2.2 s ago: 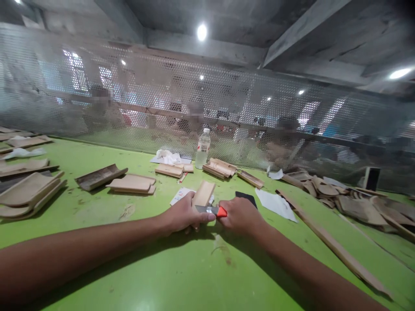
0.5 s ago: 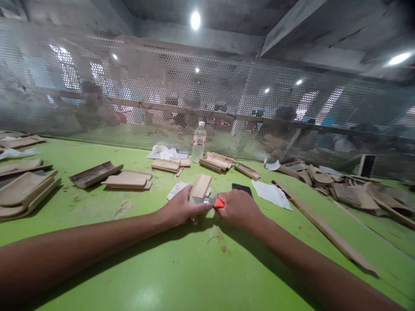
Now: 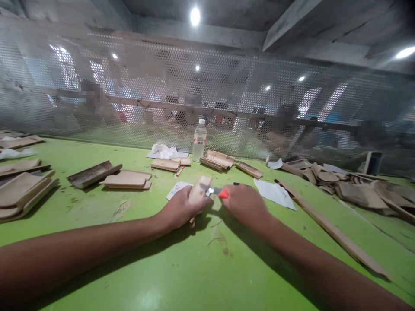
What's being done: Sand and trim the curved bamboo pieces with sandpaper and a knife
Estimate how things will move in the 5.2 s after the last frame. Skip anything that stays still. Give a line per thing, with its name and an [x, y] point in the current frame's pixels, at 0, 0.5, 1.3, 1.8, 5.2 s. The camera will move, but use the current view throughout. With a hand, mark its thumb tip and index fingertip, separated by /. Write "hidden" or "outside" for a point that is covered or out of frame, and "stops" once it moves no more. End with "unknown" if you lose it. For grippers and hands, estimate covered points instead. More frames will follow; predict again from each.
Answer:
curved bamboo piece: [198, 199] [198, 197] [198, 199] [199, 196] [201, 221]
orange utility knife: [224, 194] [227, 199] [234, 192] [224, 201] [227, 203]
right hand: [228, 191]/[231, 198] [225, 199]/[229, 205] [232, 190]/[235, 196] [223, 202]/[224, 205] [216, 209]/[223, 219]

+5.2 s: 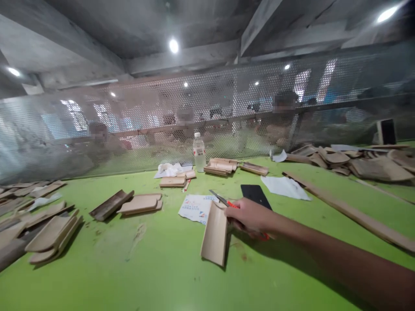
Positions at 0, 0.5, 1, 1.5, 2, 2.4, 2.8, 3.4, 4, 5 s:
curved bamboo piece: [215, 232] [215, 234] [213, 229] stops
orange utility knife: [236, 210] [236, 209] [236, 205] [228, 214] [225, 223] [226, 224] [226, 224] [227, 224] [227, 224] [229, 216]
right hand: [228, 217]/[236, 226] [228, 218]/[236, 227] [223, 211]/[233, 223] [216, 212]/[215, 193] [259, 200]/[289, 203] [259, 213]/[293, 214] [259, 213]/[292, 214] [259, 211]/[296, 214] [259, 215]/[295, 216] [228, 222]/[221, 211]

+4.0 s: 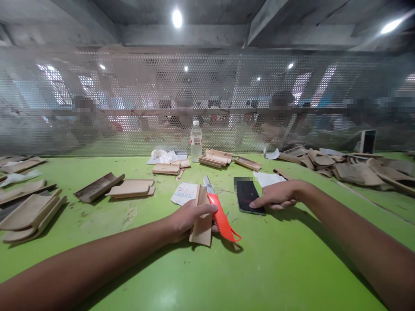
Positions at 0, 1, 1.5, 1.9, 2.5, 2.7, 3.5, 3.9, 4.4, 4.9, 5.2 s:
orange utility knife: [219, 213] [221, 205] [218, 198] [218, 205] [213, 221] [214, 224] [220, 217] [221, 215] [221, 213] [224, 209] [224, 207]
left hand: [219, 207]/[217, 212] [220, 201]/[220, 210] [214, 192]/[216, 209] [215, 193]/[219, 214] [218, 199]/[220, 213] [216, 200]/[218, 214] [221, 201]/[220, 223] [221, 199]/[221, 227] [222, 203]/[221, 229] [219, 201]/[219, 224] [217, 196]/[217, 226]
right hand: [249, 205]/[281, 208] [220, 210]/[214, 200] [216, 206]/[216, 200] [213, 212]/[213, 204] [212, 229]/[211, 218] [212, 233]/[211, 218] [217, 222]/[217, 218] [219, 219]/[219, 218] [220, 222]/[217, 219] [217, 210]/[225, 216] [217, 208]/[223, 214]

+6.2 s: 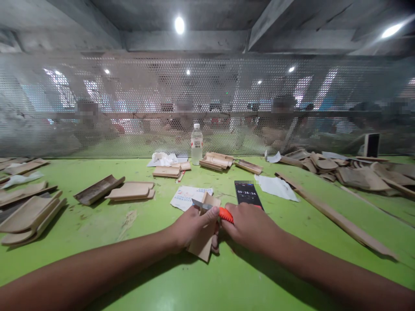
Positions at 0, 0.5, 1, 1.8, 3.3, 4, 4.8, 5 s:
orange utility knife: [226, 215] [223, 217] [223, 217] [216, 226] [222, 219] [218, 215] [223, 211] [222, 209]
left hand: [220, 206]/[218, 232] [221, 208]/[219, 234] [224, 210]/[219, 232] [215, 206]/[216, 240] [217, 214]/[216, 236] [211, 205]/[212, 231] [211, 201]/[213, 232] [210, 199]/[213, 229]
right hand: [223, 218]/[228, 221] [224, 219]/[227, 220] [226, 219]/[228, 218] [218, 232]/[218, 226] [223, 221]/[228, 225] [221, 212]/[224, 214] [221, 212]/[229, 216] [227, 205]/[229, 209]

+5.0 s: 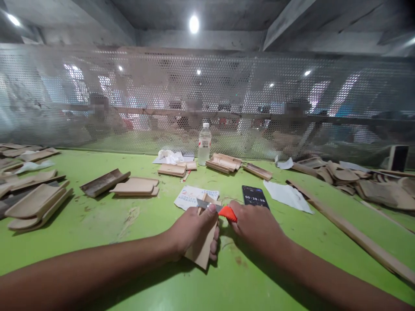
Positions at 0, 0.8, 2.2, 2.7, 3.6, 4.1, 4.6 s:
curved bamboo piece: [203, 232] hidden [207, 222] [211, 225] [207, 221] [209, 223] [205, 223]
orange utility knife: [228, 213] [236, 207] [238, 213] [242, 194] [234, 208] [245, 190] [240, 202]
right hand: [232, 210]/[234, 213] [234, 209]/[236, 214] [236, 215]/[238, 218] [245, 197]/[246, 203] [236, 211]/[235, 212] [245, 192]/[248, 201] [238, 205]/[240, 212]

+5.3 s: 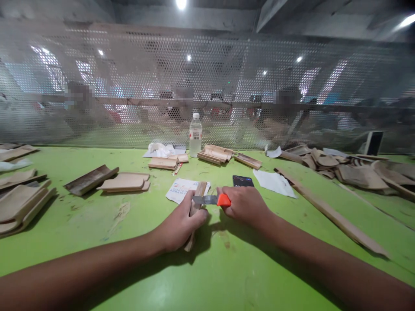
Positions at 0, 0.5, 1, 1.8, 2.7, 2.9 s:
curved bamboo piece: [195, 214] [195, 217] [193, 199] [207, 208] [200, 204] [199, 205]
orange utility knife: [224, 200] [242, 179] [219, 224] [237, 187] [221, 210] [220, 206]
left hand: [205, 211]/[205, 202] [210, 204]/[209, 208] [189, 179]/[206, 197] [207, 212]/[219, 217] [224, 216]/[215, 219] [221, 210]/[209, 209]
right hand: [225, 201]/[224, 202] [236, 181]/[239, 188] [207, 218]/[212, 218] [220, 185]/[232, 193] [223, 213]/[223, 215] [221, 205]/[221, 207]

